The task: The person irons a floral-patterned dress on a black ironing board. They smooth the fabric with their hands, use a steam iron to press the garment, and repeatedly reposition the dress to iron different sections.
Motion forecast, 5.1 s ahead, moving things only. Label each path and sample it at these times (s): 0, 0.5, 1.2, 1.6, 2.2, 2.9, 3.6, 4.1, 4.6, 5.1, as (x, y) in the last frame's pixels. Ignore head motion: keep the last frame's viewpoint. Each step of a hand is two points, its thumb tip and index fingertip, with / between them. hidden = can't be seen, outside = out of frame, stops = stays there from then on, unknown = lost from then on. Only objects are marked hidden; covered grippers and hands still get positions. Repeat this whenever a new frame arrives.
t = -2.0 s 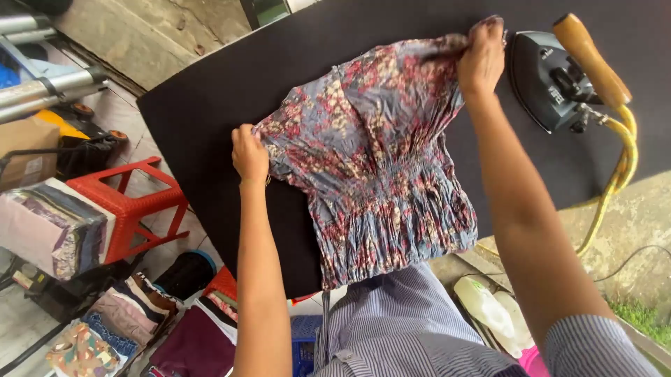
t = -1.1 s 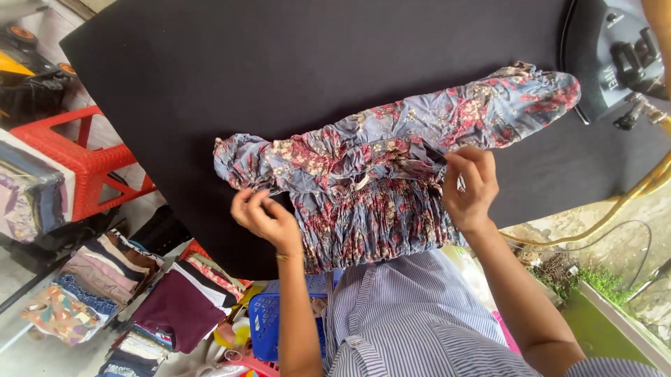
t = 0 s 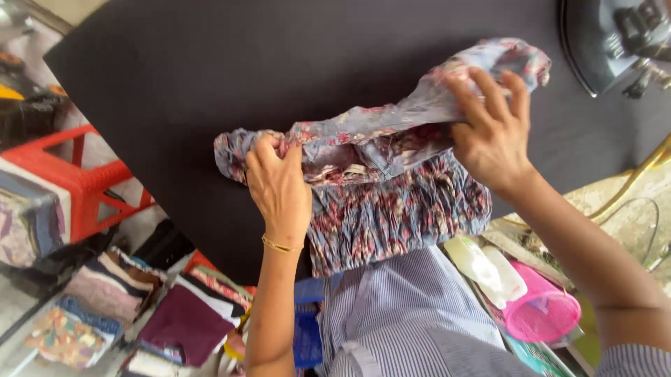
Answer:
floral-patterned dress: (383, 178) (355, 200) (323, 345) (443, 314) outside outside outside (377, 185) (368, 148) (360, 149)
left hand: (282, 171)/(294, 160) (286, 204)/(302, 207) (336, 284)/(290, 259) (393, 293)/(397, 290) outside outside outside (226, 161)/(211, 155) (210, 169)/(203, 166) (218, 153)/(212, 144)
right hand: (457, 118)/(467, 134) (396, 230)/(395, 228) (251, 335)/(180, 331) outside outside outside outside (418, 61)/(417, 2) (457, 11)/(477, 4) (481, 23)/(499, 18)

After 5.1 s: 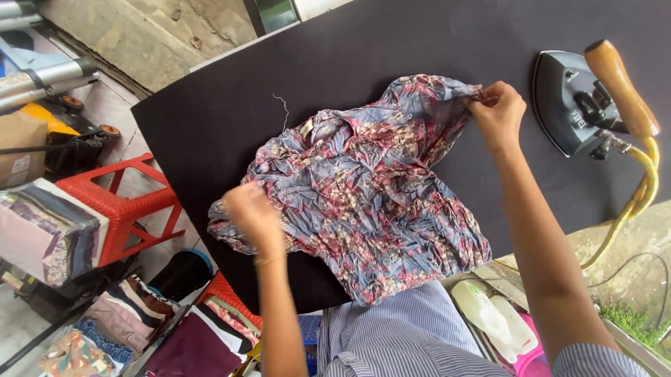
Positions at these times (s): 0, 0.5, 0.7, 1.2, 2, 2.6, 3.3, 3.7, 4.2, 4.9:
floral-patterned dress: (369, 194) (369, 179) (357, 190) (351, 195) (358, 191) (358, 180) (368, 181) (366, 185) (369, 186) (364, 193)
left hand: (253, 192)/(250, 184) (321, 159)/(318, 152) (303, 171)/(302, 160) (298, 181)/(295, 180) (282, 179)/(270, 176) (292, 133)/(295, 134) (339, 109)/(339, 121) (327, 110)/(325, 131) (331, 109)/(330, 128) (332, 112)/(331, 121)
right hand: (466, 100)/(480, 98) (452, 102)/(458, 91) (364, 147)/(343, 148) (375, 146)/(377, 149) (325, 129)/(324, 133) (438, 45)/(440, 49) (433, 92)/(435, 98) (473, 76)/(483, 84) (461, 115)/(461, 83) (426, 163)/(422, 157)

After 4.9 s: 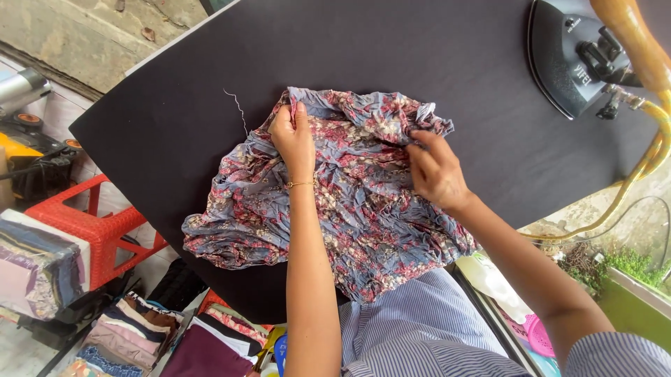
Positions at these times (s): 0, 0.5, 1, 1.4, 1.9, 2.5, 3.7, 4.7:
floral-patterned dress: (348, 194) (349, 192) (352, 186) (353, 186) (358, 178) (352, 182) (350, 175) (361, 178)
steam iron with wooden handle: (589, 54) (589, 54) (589, 54) (589, 54) (589, 54) (580, 49) (453, 51) (421, 110)
left hand: (300, 106)/(301, 115) (298, 107)/(300, 117) (296, 103)/(297, 128) (295, 103)/(297, 129) (305, 102)/(303, 117) (305, 98)/(305, 115) (294, 100)/(302, 110) (304, 95)/(292, 89)
right hand: (413, 152)/(407, 146) (443, 105)/(450, 113) (463, 55)/(464, 77) (449, 59)/(452, 49) (459, 57)/(468, 54) (620, 45)/(628, 31) (477, 53)/(483, 39) (443, 131)/(441, 124)

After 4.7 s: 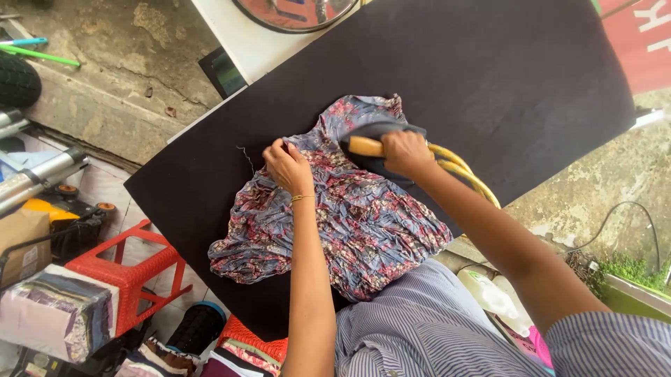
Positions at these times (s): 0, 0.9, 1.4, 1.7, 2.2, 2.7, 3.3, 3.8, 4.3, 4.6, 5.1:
floral-patterned dress: (338, 201) (358, 186) (354, 202) (358, 194) (349, 199) (360, 206) (363, 197) (357, 193) (365, 194) (364, 186) (337, 186)
steam iron with wooden handle: (386, 150) (498, 143) (437, 194) (306, 200) (267, 190) (289, 201) (282, 203) (263, 204) (305, 241) (384, 239) (344, 221)
left hand: (291, 146)/(282, 143) (444, 123)/(439, 94) (265, 198)/(256, 206) (259, 210)/(248, 217) (260, 221)/(257, 227) (265, 236)/(264, 233) (259, 215)/(254, 220) (278, 221)/(270, 225) (238, 239)/(236, 233) (247, 192)/(244, 190) (213, 209)/(210, 208)
right hand: (390, 160)/(389, 156) (515, 148)/(521, 138) (454, 199)/(454, 181) (316, 204)/(314, 190) (277, 184)/(277, 174) (300, 193)/(299, 187) (292, 199)/(290, 190) (272, 202)/(269, 193) (308, 235)/(307, 227) (398, 248)/(394, 233) (357, 235)/(350, 224)

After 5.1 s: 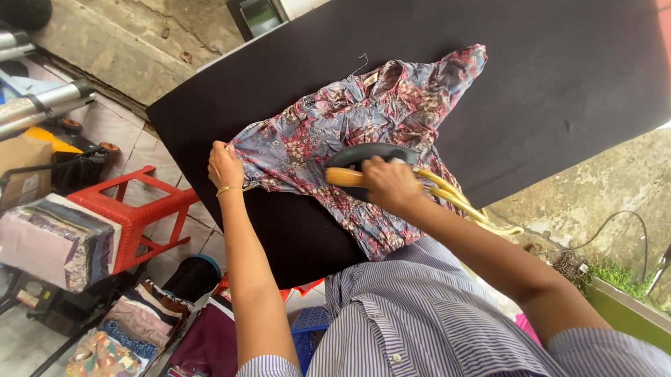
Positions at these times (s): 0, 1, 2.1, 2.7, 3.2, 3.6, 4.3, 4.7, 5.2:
floral-patterned dress: (362, 141) (370, 151) (366, 153) (378, 145) (374, 155) (376, 155) (382, 151) stops
steam iron with wooden handle: (369, 173) (321, 160) (536, 265) (428, 168) (429, 137) (450, 166) (444, 159) (428, 86) (427, 70)
left hand: (230, 149)/(227, 149) (327, 217)/(325, 222) (467, 172)/(490, 173) (400, 41)/(410, 40) (390, 103)/(381, 97) (390, 108)/(390, 109) (402, 58)/(394, 62) (392, 83)/(382, 90) (373, 94)/(370, 91)
right hand: (377, 192)/(372, 179) (315, 171)/(317, 162) (551, 290)/(552, 275) (433, 176)/(435, 169) (435, 142)/(439, 139) (458, 172)/(459, 166) (451, 167)/(451, 159) (438, 94)/(441, 86) (436, 76)/(441, 66)

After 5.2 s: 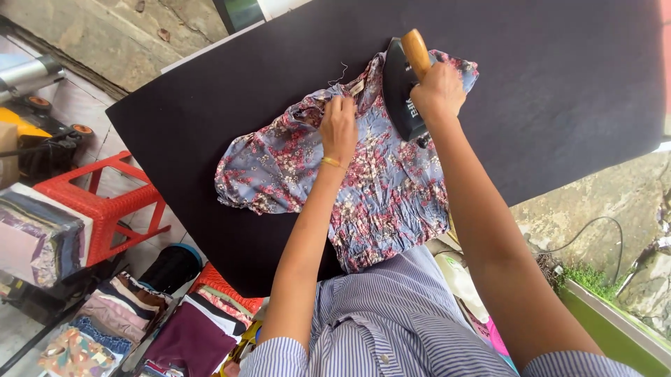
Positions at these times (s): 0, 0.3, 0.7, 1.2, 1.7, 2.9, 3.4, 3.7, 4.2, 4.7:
floral-patterned dress: (362, 162) (365, 168) (369, 166) (367, 166) (366, 166) (369, 173) (356, 167) (353, 164) (345, 167) (344, 167)
steam iron with wooden handle: (414, 86) (426, 138) (427, 137) (426, 135) (427, 135) (425, 125) (396, 87) (392, 64) (364, 91) (369, 94)
left hand: (355, 108)/(352, 105) (368, 95)/(362, 97) (386, 103)/(377, 98) (393, 92)/(377, 90) (375, 84)/(376, 87) (378, 94)/(381, 89) (339, 92)/(333, 84) (324, 85)/(324, 84) (277, 113)/(289, 107) (280, 121)/(290, 118)
right hand: (423, 93)/(429, 82) (437, 147)/(439, 136) (438, 148)/(439, 137) (437, 145)/(440, 135) (435, 147)/(439, 137) (440, 134)/(439, 123) (409, 91)/(409, 83) (404, 64)/(406, 56) (377, 91)/(379, 85) (381, 100)/(384, 91)

